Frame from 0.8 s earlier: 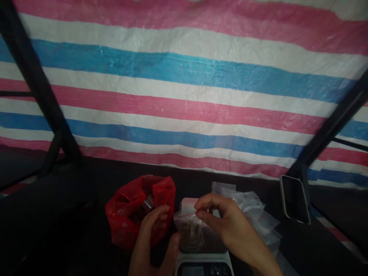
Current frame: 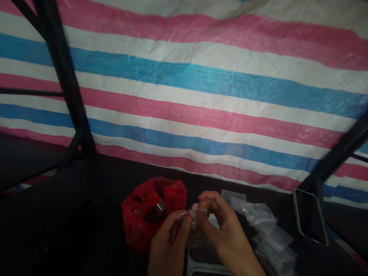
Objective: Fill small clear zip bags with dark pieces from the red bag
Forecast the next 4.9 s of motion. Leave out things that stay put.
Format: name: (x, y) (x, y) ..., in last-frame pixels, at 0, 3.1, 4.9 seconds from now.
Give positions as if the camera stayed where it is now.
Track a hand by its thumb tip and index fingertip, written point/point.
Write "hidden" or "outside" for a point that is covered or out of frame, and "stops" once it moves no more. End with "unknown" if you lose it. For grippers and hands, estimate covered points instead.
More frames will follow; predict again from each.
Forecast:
red plastic bag: (151, 211) (149, 215) (143, 223)
small clear zip bag: (197, 228) (196, 189) (196, 189)
small clear scoop cup: (160, 206) (155, 206) (150, 210)
left hand: (192, 213)/(193, 214) (142, 221)/(139, 219) unknown
right hand: (196, 211)/(198, 200) (163, 204)/(154, 204) (153, 215)/(145, 208)

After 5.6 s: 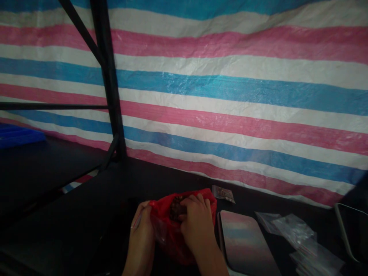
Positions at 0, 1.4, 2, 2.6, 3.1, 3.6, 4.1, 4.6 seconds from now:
red plastic bag: (175, 226) (187, 201) (180, 227) (177, 231) (178, 233) (181, 232) (189, 235) (189, 235)
small clear zip bag: (156, 228) (179, 227) (152, 218) (152, 222) (147, 220) (146, 218) (169, 223) (176, 230)
small clear scoop cup: (180, 211) (186, 219) (188, 212) (183, 219) (184, 220) (184, 215) (185, 209) (183, 220)
left hand: (155, 203)/(155, 206) (188, 221)/(178, 197) (164, 203)/(153, 194) (164, 215)/(154, 203) (162, 212)/(152, 202) (160, 207)/(145, 200) (172, 211)/(161, 199) (178, 223)/(172, 199)
right hand: (185, 216)/(178, 207) (196, 227)/(174, 212) (196, 216)/(186, 205) (190, 224)/(182, 214) (184, 228)/(176, 216) (181, 220)/(173, 213) (190, 219)/(180, 206) (193, 238)/(178, 224)

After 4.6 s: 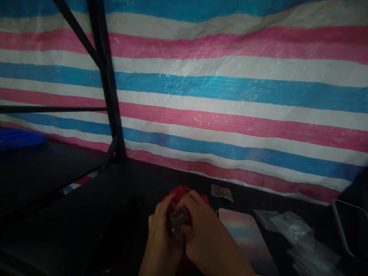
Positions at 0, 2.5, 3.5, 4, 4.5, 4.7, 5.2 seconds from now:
red plastic bag: (184, 199) (184, 199) (187, 230) (189, 211) stops
small clear zip bag: (175, 228) (160, 230) (153, 231) (149, 231) (167, 234) (165, 237) (167, 232)
small clear scoop cup: (181, 218) (197, 235) (188, 229) (190, 218) (181, 224) (175, 229) (178, 221)
left hand: (176, 222)/(171, 198) (189, 223)/(167, 223) unknown
right hand: (190, 235)/(175, 221) (202, 232)/(194, 231) (199, 240)/(181, 228) (193, 229)/(183, 216) (186, 236)/(171, 224) (183, 241)/(159, 236) (187, 231)/(168, 224)

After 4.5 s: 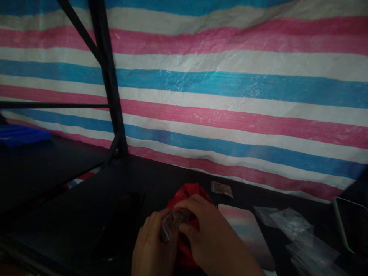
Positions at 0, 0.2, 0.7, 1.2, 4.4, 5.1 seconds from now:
red plastic bag: (189, 207) (189, 207) (189, 207) (189, 207) (187, 219) (185, 221)
small clear zip bag: (167, 228) (166, 231) (167, 225) (152, 225) (243, 226) hidden
left hand: (175, 223)/(174, 215) (174, 224)/(174, 216) (181, 219)/(176, 210) (168, 213)/(155, 205) (180, 190)/(177, 187) (154, 214)/(176, 195)
right hand: (185, 228)/(170, 216) (182, 233)/(159, 228) (186, 223)/(167, 216) (186, 213)/(181, 205) unknown

